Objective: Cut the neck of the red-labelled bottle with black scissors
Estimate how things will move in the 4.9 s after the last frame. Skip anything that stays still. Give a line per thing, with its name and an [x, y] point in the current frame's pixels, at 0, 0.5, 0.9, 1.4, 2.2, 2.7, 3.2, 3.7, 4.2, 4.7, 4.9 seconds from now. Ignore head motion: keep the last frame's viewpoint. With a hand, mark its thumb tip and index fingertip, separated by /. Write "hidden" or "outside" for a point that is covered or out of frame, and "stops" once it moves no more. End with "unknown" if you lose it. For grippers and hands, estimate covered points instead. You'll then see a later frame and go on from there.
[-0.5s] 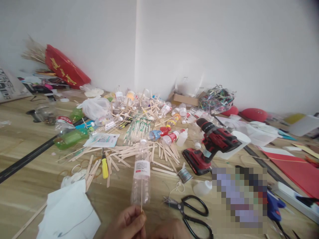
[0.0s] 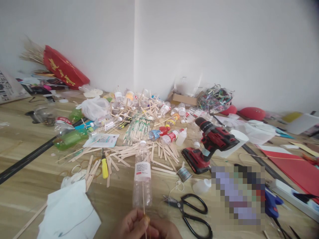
clear red-labelled bottle with wooden skewer: [143, 175] [144, 177] [135, 179] [129, 188] [146, 173] [144, 175] [143, 164] [140, 169] [136, 166] [139, 168] [139, 173]
yellow rubber band: hidden [148, 221] [149, 232] [149, 233] [155, 217] [151, 225] [144, 218] [144, 215] [141, 211] [141, 215] [142, 216]

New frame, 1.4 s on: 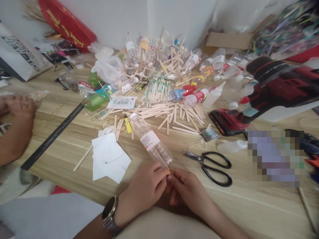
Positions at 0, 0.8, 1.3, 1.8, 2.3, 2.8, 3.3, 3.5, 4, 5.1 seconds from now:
clear red-labelled bottle with wooden skewer: [151, 141] [167, 130] [166, 132] [165, 123] [161, 127] [157, 124] [160, 126] [161, 130] [166, 132] [165, 130]
yellow rubber band: [170, 173] [177, 164] [173, 169] [166, 163] [167, 162] [164, 159] [163, 161] [164, 162] [165, 161] [163, 163]
left hand: [164, 176]/[168, 181] [156, 173]/[166, 167] [172, 176]/[174, 171] [171, 164]/[171, 173] [172, 164]/[174, 173] [169, 156]/[169, 166] [171, 159]/[167, 169] [169, 161]/[168, 171] [168, 164]/[170, 162] [160, 184]/[164, 183]
right hand: [164, 173]/[166, 184] [175, 163]/[173, 172] [172, 171]/[172, 182] [167, 166]/[165, 175] [167, 164]/[170, 171] [183, 176]/[180, 183] [171, 179]/[166, 181] [168, 175]/[168, 184] [156, 174]/[163, 179] [155, 165]/[159, 172]

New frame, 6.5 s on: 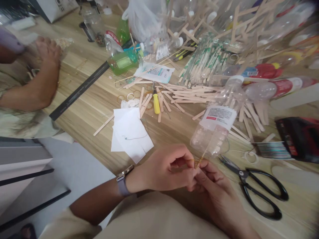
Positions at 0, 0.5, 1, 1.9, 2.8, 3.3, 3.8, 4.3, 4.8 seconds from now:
clear red-labelled bottle with wooden skewer: [219, 119] [221, 121] [208, 120] [208, 112] [194, 111] [196, 123] [206, 119] [177, 110] [210, 112]
yellow rubber band: [198, 164] [203, 164] [197, 167] [201, 166] [195, 160] [195, 173] [201, 169] [205, 170] [207, 167]
left hand: [192, 172]/[187, 171] [178, 158]/[187, 162] [190, 171]/[189, 173] [226, 183]/[202, 182] [200, 162]/[193, 170] [201, 174]/[192, 180] [201, 175]/[203, 182] [196, 190]/[194, 193] [186, 176]/[197, 171]
right hand: [193, 169]/[193, 171] [195, 171]/[195, 173] [192, 176]/[189, 182] [199, 175]/[191, 175] [216, 168]/[221, 202] [191, 188]/[197, 200] [195, 179]/[198, 195] [212, 178]/[206, 193] [210, 176]/[201, 181]

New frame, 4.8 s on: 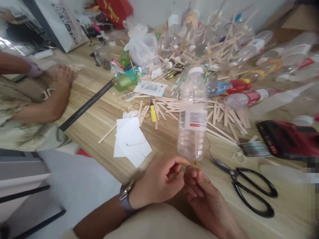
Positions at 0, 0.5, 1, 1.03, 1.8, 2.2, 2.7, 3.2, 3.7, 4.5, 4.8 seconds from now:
clear red-labelled bottle with wooden skewer: [193, 118] [199, 118] [192, 116] [191, 116] [189, 116] [186, 114] [179, 116] [190, 129] [206, 123] [187, 114] [189, 115]
yellow rubber band: [195, 163] [197, 161] [191, 167] [192, 167] [194, 164] [194, 167] [186, 162] [185, 169] [193, 167] [188, 168] [192, 163]
left hand: [179, 173]/[188, 168] [182, 162]/[190, 160] [190, 169]/[192, 171] [191, 170]/[192, 172] [207, 170]/[196, 176] [206, 172]/[195, 177] [193, 163]/[188, 169] [190, 172]/[186, 178] [188, 173]/[195, 172] [189, 174]/[185, 178] [188, 170]/[181, 173]
right hand: [197, 170]/[192, 177] [198, 168]/[194, 177] [196, 175]/[190, 188] [196, 176]/[190, 188] [194, 170]/[189, 173] [193, 173]/[190, 174] [206, 171]/[209, 197] [190, 183]/[211, 199] [180, 174]/[190, 189] [189, 169]/[190, 187] [192, 173]/[192, 186]

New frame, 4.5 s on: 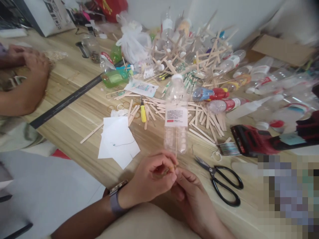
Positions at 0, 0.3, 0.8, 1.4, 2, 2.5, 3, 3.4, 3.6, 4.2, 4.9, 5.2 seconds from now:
clear red-labelled bottle with wooden skewer: [176, 116] [178, 117] [179, 121] [185, 126] [176, 123] [171, 125] [171, 123] [183, 117] [170, 121] [164, 122] [172, 127] [174, 130]
yellow rubber band: [174, 167] [178, 163] [178, 164] [183, 165] [175, 168] [173, 168] [171, 170] [174, 166] [174, 162] [177, 159] [175, 165] [174, 171]
left hand: [175, 173]/[172, 176] [174, 169]/[168, 172] [171, 167]/[173, 169] [171, 169]/[178, 163] [164, 161]/[152, 170] [161, 161]/[154, 174] [164, 170]/[158, 178] [179, 170]/[173, 176] [179, 168]/[173, 174] [185, 164]/[178, 169] [180, 168]/[174, 177] [178, 172]/[170, 177]
right hand: [175, 168]/[176, 185] [178, 172]/[177, 184] [179, 173]/[179, 186] [181, 171]/[177, 177] [177, 177]/[171, 184] [175, 177]/[171, 185] [174, 180]/[168, 193] [174, 175]/[169, 186] [176, 172]/[173, 174] [180, 168]/[179, 174] [182, 161]/[186, 171] [183, 169]/[186, 180]

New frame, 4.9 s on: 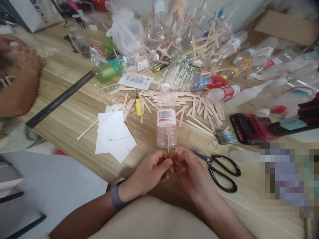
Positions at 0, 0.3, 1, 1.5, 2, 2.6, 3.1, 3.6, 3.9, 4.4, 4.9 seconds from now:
clear red-labelled bottle with wooden skewer: [166, 118] [169, 122] [178, 128] [180, 114] [156, 119] [165, 119] [163, 120] [173, 121] [169, 124] stops
yellow rubber band: [170, 156] [169, 161] [172, 165] [176, 160] [170, 158] [169, 157] [168, 160] [171, 163] [169, 165] [169, 173] [169, 175]
left hand: [174, 159]/[170, 168] [173, 162]/[166, 168] [175, 168]/[170, 176] [170, 166]/[177, 172] [169, 163]/[167, 171] [166, 160]/[169, 161] [164, 160]/[166, 162] [167, 157]/[173, 160] [171, 157]/[178, 166] [171, 166]/[180, 181] [168, 165]/[179, 175]
right hand: [176, 151]/[181, 161] [178, 160]/[181, 170] [170, 176]/[175, 185] [167, 169]/[173, 177] [170, 163]/[176, 177] [168, 165]/[172, 181] [168, 169]/[171, 186] [168, 172]/[166, 187] [167, 173]/[166, 188] [168, 179]/[165, 194] [168, 181]/[166, 198]

